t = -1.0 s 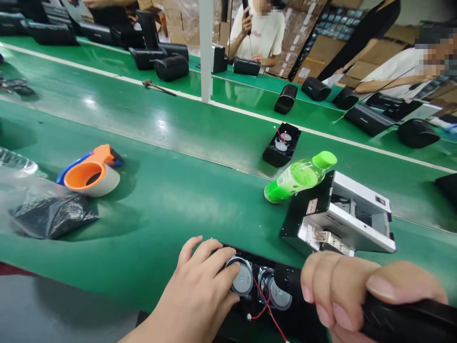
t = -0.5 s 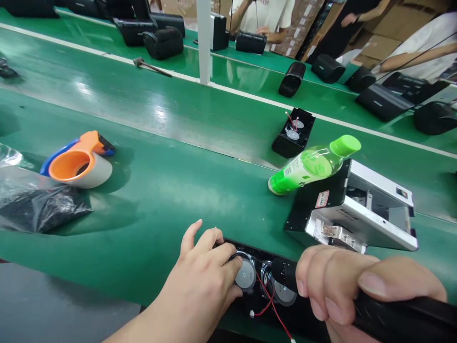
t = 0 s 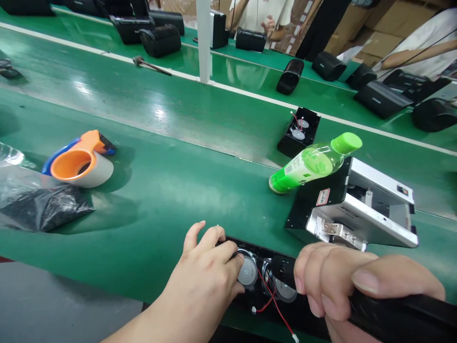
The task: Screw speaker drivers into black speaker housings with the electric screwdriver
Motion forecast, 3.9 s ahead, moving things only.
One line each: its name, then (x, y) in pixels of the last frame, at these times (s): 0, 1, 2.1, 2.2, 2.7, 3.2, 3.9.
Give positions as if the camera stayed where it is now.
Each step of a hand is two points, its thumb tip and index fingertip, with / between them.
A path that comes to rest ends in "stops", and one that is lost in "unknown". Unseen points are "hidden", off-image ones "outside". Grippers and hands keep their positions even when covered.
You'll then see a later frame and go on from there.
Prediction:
black electric screwdriver: (364, 305) (420, 317) hidden hidden outside outside outside
black speaker housing with two drivers: (263, 286) (265, 282) (286, 292) stops
left hand: (244, 286)/(244, 264) (238, 277)/(246, 257) (248, 290)/(260, 267) (250, 290)/(262, 268) (254, 293)/(263, 264) (255, 291)/(264, 267) (257, 289)/(262, 269)

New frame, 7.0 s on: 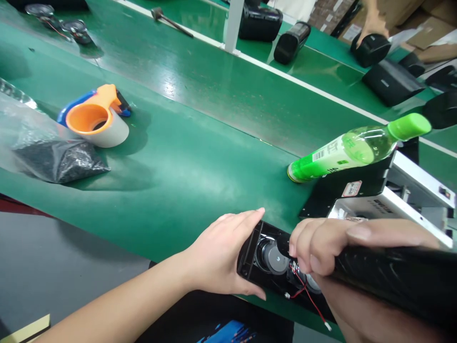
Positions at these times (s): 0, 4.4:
left hand: (268, 305)/(268, 210) (247, 285)/(263, 206)

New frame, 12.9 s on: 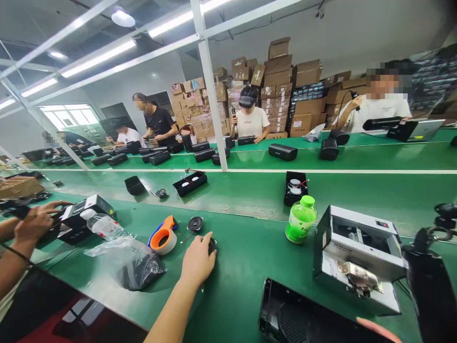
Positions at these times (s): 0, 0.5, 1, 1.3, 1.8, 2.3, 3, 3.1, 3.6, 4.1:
black speaker housing: hidden (316, 318) (319, 337) outside (320, 342) outside stops
round speaker driver with red wire: (211, 246) outside outside outside outside outside outside outside (338, 341) (338, 341)
round speaker driver with red wire: (195, 225) (195, 225) (195, 225) (195, 225) (195, 225) (195, 225) (213, 244) (218, 261) (231, 313) (300, 333)
left hand: (217, 247)/(212, 233) (304, 321)/(311, 330) outside/(273, 268) outside/(277, 282) outside/(277, 284) outside/(266, 266) (222, 245)/(209, 238) (225, 262)/(209, 255) (234, 318)/(230, 279) (287, 339)/(304, 306)

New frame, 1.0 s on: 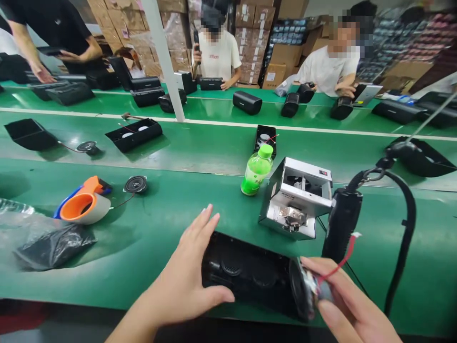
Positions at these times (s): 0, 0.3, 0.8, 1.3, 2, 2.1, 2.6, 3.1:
round speaker driver with red wire: (308, 289) (271, 276) (271, 276) (274, 277) (263, 269) (264, 270) (269, 272) (269, 272)
round speaker driver with red wire: (136, 185) (136, 185) (136, 185) (136, 185) (158, 206) (164, 223) (157, 285) (239, 273)
left hand: (233, 293)/(220, 224) (234, 305)/(225, 233) (235, 309)/(224, 236) (218, 301)/(214, 223) (168, 206)/(153, 200) (172, 223)/(152, 218) (152, 298)/(160, 249) (226, 280)/(245, 253)
right hand: (312, 295)/(298, 263) (285, 289)/(267, 263) (280, 286)/(269, 266) (278, 294)/(269, 268) (253, 269)/(255, 266) (257, 266)/(259, 274) outside/(235, 279) (281, 286)/(277, 291)

